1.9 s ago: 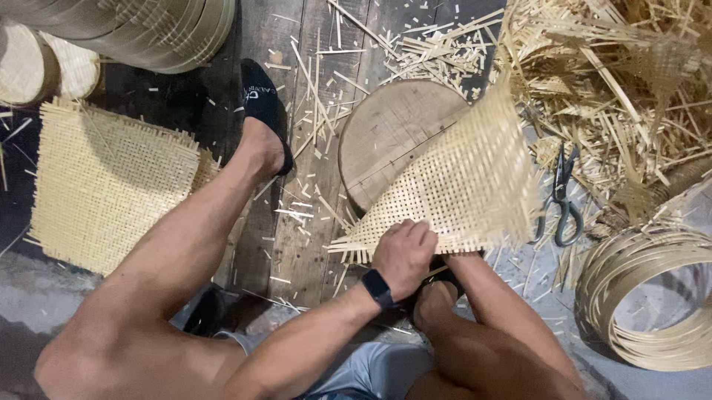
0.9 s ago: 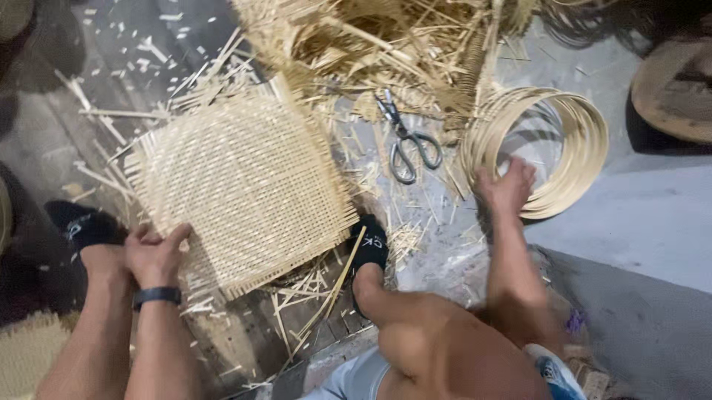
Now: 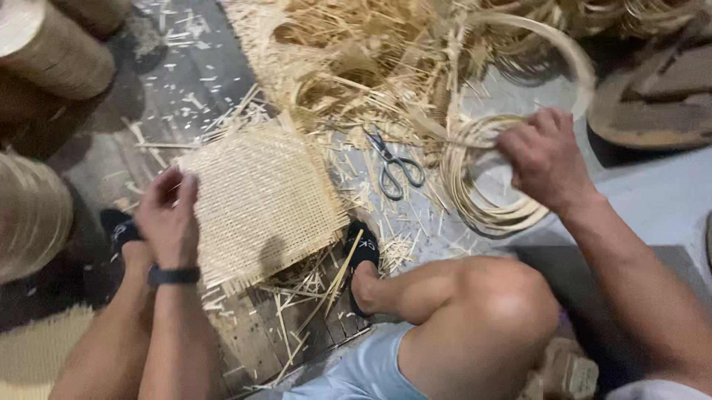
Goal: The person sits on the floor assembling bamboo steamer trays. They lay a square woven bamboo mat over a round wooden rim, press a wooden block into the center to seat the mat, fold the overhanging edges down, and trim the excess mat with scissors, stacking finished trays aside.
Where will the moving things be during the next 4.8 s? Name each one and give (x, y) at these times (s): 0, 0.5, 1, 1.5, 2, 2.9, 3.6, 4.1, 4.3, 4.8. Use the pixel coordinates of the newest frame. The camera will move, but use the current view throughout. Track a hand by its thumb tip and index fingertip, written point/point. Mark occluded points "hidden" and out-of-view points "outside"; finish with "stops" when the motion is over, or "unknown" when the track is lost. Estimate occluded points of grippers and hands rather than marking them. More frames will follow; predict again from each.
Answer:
square woven bamboo mat: (258, 206) (258, 206) (258, 206) (258, 206) (258, 206) (258, 206) (258, 206) (253, 183) (246, 187) (255, 190)
thin bamboo hoop: (521, 80) (260, 135) (255, 156) (252, 178) (265, 192) (263, 190) (262, 191) (263, 191) (258, 196) (265, 198)
left hand: (192, 177)/(183, 170) (144, 164)/(170, 175) (152, 196)/(170, 218) (181, 206)/(175, 201) (210, 222)/(204, 220) (213, 220)/(206, 217) (209, 216)/(197, 210) (232, 141)/(234, 137) (231, 139)/(236, 144) (238, 139)/(237, 160)
right hand: (514, 154)/(503, 148) (349, 99)/(343, 84) (325, 86)/(329, 108) (308, 148)/(307, 142) (316, 164)/(318, 158) (308, 160)/(314, 158) (299, 180)/(303, 161) (263, 262)/(249, 226) (258, 175)/(250, 157) (273, 131)/(283, 140)

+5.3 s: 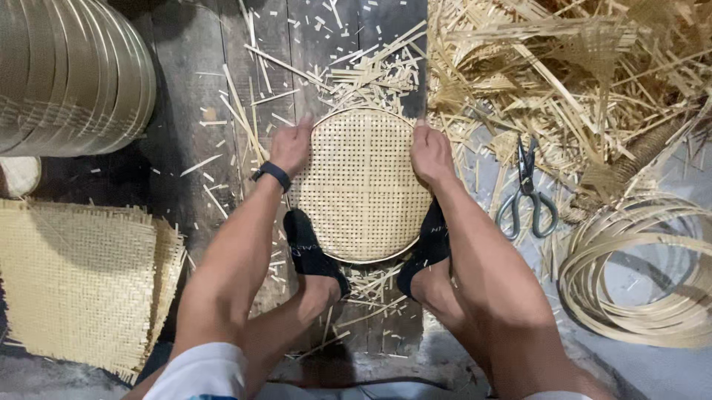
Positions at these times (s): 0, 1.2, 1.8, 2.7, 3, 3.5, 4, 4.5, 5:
square woven bamboo mat: (363, 184) (361, 178) (379, 181) (371, 208) (372, 207) (372, 197) (370, 198) (363, 200) (359, 197)
thin bamboo hoop: (363, 186) (360, 177) (379, 182) (367, 209) (365, 206) (367, 195) (366, 195) (362, 196) (357, 192)
round wooden block: hidden hidden (378, 180) (367, 209) (366, 205) (368, 195) (366, 196) (361, 196) (357, 192)
large dark scissors: (526, 191) (526, 191) (526, 191) (526, 191) (519, 201) (471, 220) (444, 178) (451, 183) (446, 179)
left hand: (314, 108)/(307, 141) (270, 139)/(299, 150) (280, 144)/(305, 142) (357, 201)/(320, 172) (413, 200)/(367, 158) (401, 226)/(407, 176) (393, 229)/(407, 180) (370, 243)/(405, 203) (397, 227)/(377, 180)
right hand: (418, 116)/(416, 137) (440, 142)/(418, 150) (465, 157)/(445, 152) (453, 196)/(461, 176) (504, 224)/(535, 213) (463, 234)/(481, 219) (460, 201)/(479, 188) (457, 196)/(475, 188) (451, 196)/(473, 181)

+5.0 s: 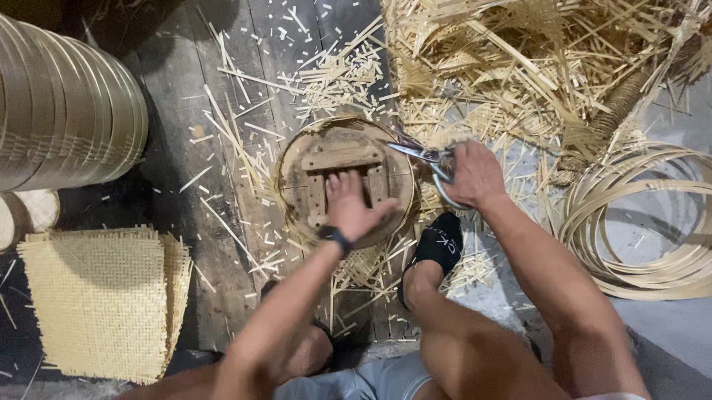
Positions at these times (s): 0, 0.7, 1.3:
large dark scissors: (432, 159) (426, 162) (404, 153)
left hand: (388, 211)/(363, 170) (369, 240)/(367, 194) (389, 191)/(332, 159)
right hand: (438, 175)/(458, 157) (437, 168)/(447, 158) (420, 172)/(436, 145)

